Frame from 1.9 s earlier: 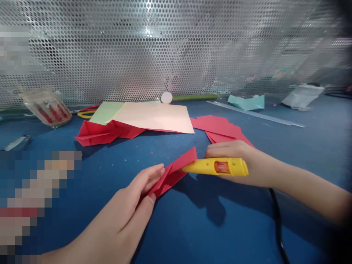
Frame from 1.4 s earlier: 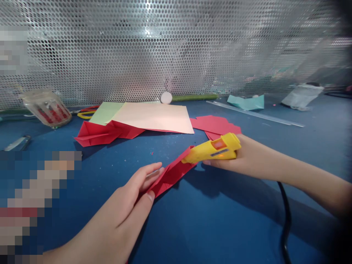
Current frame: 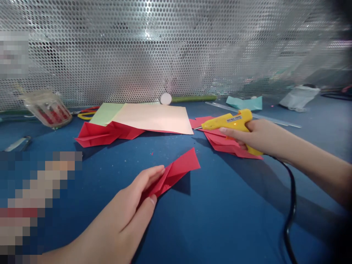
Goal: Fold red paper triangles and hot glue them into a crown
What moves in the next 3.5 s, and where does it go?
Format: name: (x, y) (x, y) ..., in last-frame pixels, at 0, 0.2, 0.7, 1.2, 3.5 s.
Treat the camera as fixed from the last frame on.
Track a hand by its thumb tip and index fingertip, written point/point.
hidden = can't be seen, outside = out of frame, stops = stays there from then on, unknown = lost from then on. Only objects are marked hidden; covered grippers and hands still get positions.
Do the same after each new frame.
yellow hot glue gun: (231, 123) (230, 129) (231, 138) stops
red paper crown strip: (166, 188) (165, 191) (168, 198) (169, 202) (145, 236)
long folded red paper piece: (98, 134) (98, 134) (98, 134) (98, 134) (153, 183)
right hand: (216, 129)/(242, 142) (215, 132)/(239, 144) (222, 129)/(240, 142) (182, 185)/(163, 171) (184, 187)/(174, 178)

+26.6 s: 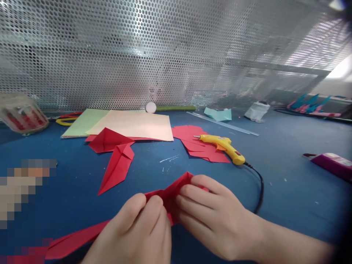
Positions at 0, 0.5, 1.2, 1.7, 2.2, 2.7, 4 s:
yellow hot glue gun: (221, 144) (221, 144) (221, 144) (221, 144) (221, 132) (221, 122) (192, 185)
red paper crown strip: (162, 204) (139, 213) (164, 205) (166, 213) (168, 193) (153, 177) (154, 180)
right hand: (182, 209)/(183, 221) (168, 212)/(170, 189) (197, 173)/(199, 182) (179, 190)/(164, 184) unknown

